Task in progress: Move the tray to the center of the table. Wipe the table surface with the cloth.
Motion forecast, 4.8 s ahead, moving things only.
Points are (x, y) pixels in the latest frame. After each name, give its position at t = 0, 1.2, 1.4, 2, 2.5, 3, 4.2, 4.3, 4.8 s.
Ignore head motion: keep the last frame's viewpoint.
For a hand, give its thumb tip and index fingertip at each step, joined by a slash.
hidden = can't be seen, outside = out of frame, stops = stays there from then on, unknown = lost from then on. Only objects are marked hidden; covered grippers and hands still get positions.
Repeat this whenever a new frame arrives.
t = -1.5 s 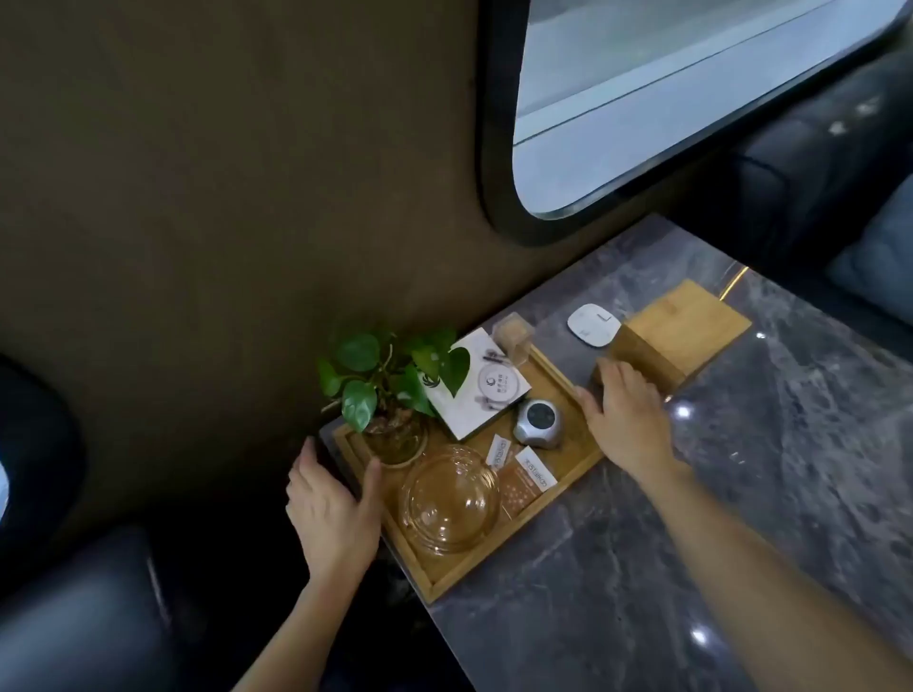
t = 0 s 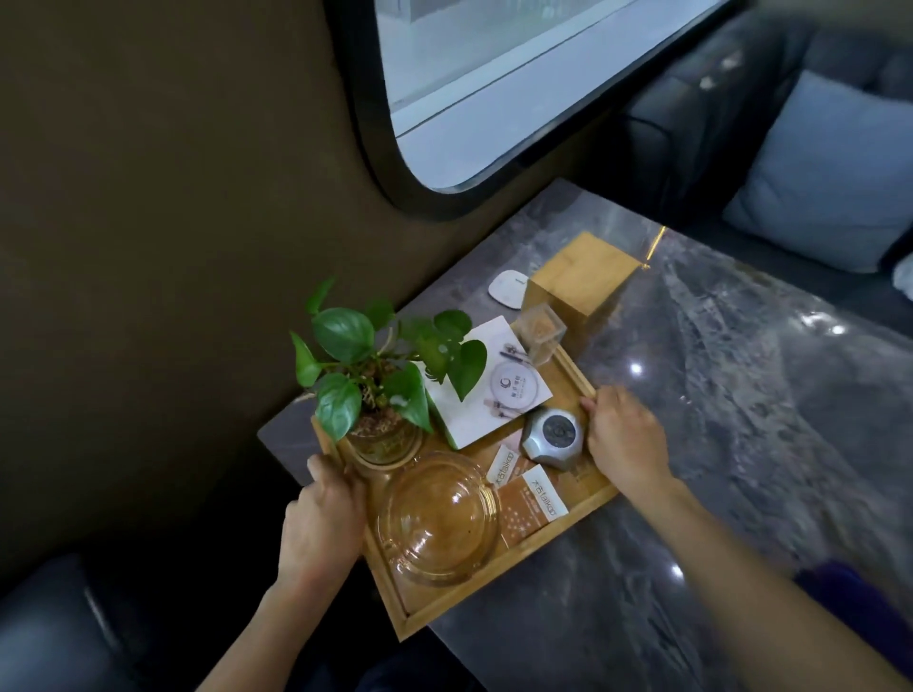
wooden serving tray: (468, 478) (723, 454) (714, 448) (723, 445) stops
purple cloth: (862, 614) (862, 614) (862, 614) (862, 614) (853, 655) (756, 615) (488, 390) (467, 384) (387, 403)
left hand: (354, 465)/(342, 476) (630, 424)/(621, 422) (629, 416)/(622, 414) (621, 426)/(601, 433) (621, 515)/(590, 455) (582, 523)/(547, 457) (409, 455)/(365, 426) (409, 456)/(365, 427) (326, 409)/(306, 390)
right hand: (587, 404)/(602, 415) (859, 430)/(862, 449) (856, 430)/(856, 449) (904, 521)/outside (784, 628)/(869, 590) (722, 618)/(767, 567) (479, 390)/(498, 362) (462, 380)/(478, 356) (373, 432)/(388, 398)

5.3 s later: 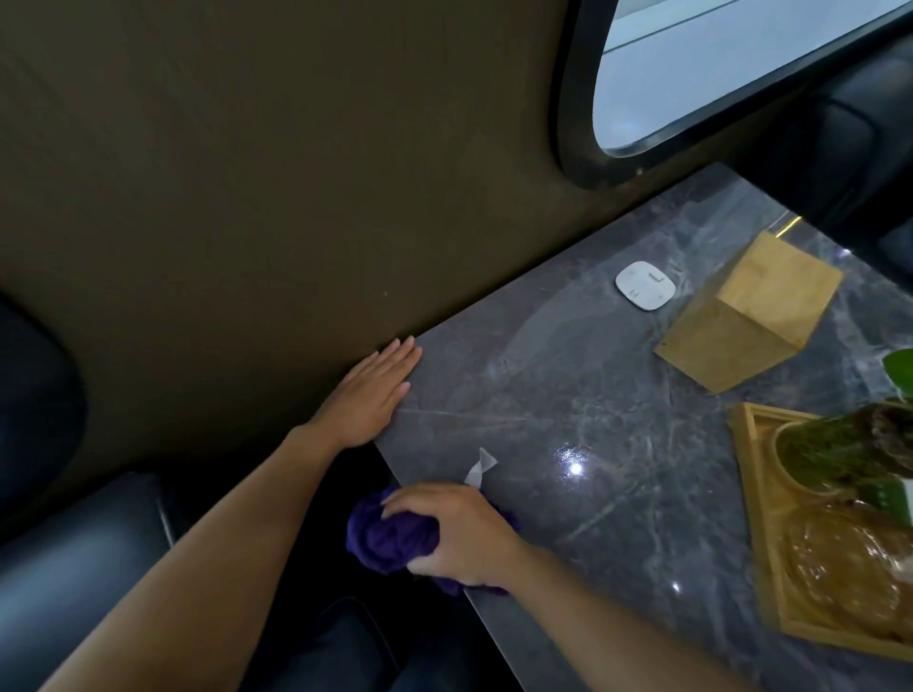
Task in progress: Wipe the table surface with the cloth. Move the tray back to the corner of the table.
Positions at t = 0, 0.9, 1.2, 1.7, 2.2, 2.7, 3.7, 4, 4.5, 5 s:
wooden serving tray: (856, 531) (856, 531) (856, 531) (856, 531) (856, 531) (856, 531) (876, 535) (854, 534) (863, 548) (780, 572)
purple cloth: (407, 535) (479, 448) (364, 622) (463, 580) (747, 672) outside outside stops
left hand: (407, 379)/(418, 341) (406, 374)/(417, 338) (406, 376)/(415, 339) (485, 416)/(469, 367) (670, 565)/(631, 476) (736, 603)/(716, 523) (786, 521)/(738, 496) (788, 511)/(754, 493) (779, 499)/(753, 489) (685, 531)/(656, 511)
right hand: (409, 556)/(384, 511) (472, 480)/(472, 435) (373, 648)/(360, 606) (470, 600)/(459, 540) (716, 683)/(726, 614) outside outside outside outside outside

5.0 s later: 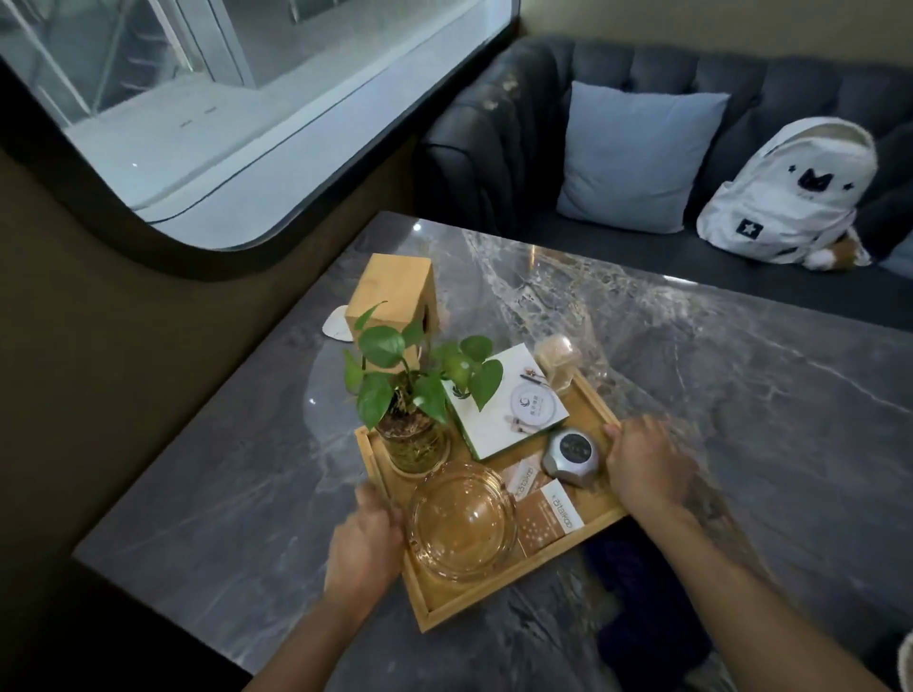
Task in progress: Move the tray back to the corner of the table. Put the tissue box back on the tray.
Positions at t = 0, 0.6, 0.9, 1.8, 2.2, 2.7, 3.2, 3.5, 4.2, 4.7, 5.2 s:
wooden serving tray: (492, 482) (356, 534) (312, 527) (288, 507) (251, 481) (235, 462) stops
wooden tissue box: (394, 302) (394, 302) (394, 302) (394, 302) (394, 302) (394, 302) (394, 302) (394, 302) (394, 312) (420, 307) (377, 313)
left hand: (393, 497)/(380, 495) (238, 610)/(225, 619) (191, 608)/(183, 621) (288, 644)/(149, 595) (264, 601)/(128, 582) (245, 573)/(114, 550) (234, 572)/(126, 547) (179, 533)/(158, 546) (360, 284)/(341, 278) (406, 285)/(395, 290) (368, 261)/(366, 292)
right hand: (613, 422)/(627, 430) (460, 467)/(471, 473) (405, 434)/(421, 437) (410, 442)/(413, 447) (352, 432)/(359, 421) (329, 413)/(344, 400) (332, 408)/(341, 391) (343, 374)/(354, 366) (399, 274)/(418, 264) (415, 283)/(428, 276) (340, 295)/(366, 268)

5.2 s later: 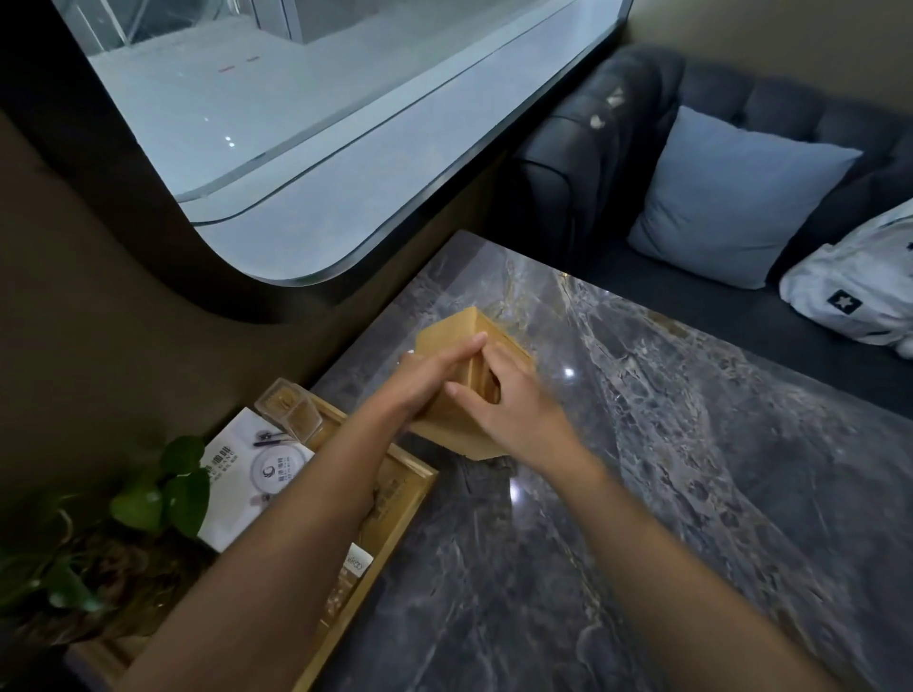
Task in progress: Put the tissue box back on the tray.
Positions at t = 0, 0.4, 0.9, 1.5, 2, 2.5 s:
wooden tissue box: (471, 382) (467, 394) (469, 398) (447, 391) (397, 375) (370, 363)
left hand: (486, 333)/(460, 354) (468, 357)/(446, 366) (449, 359)/(457, 362) (425, 371)/(407, 334) (398, 355)/(377, 318) (399, 380)/(376, 335)
right hand: (447, 375)/(473, 332) (516, 369)/(537, 355) (496, 381)/(512, 366) (466, 386)/(497, 369) (433, 360)/(440, 354) (417, 348)/(417, 337)

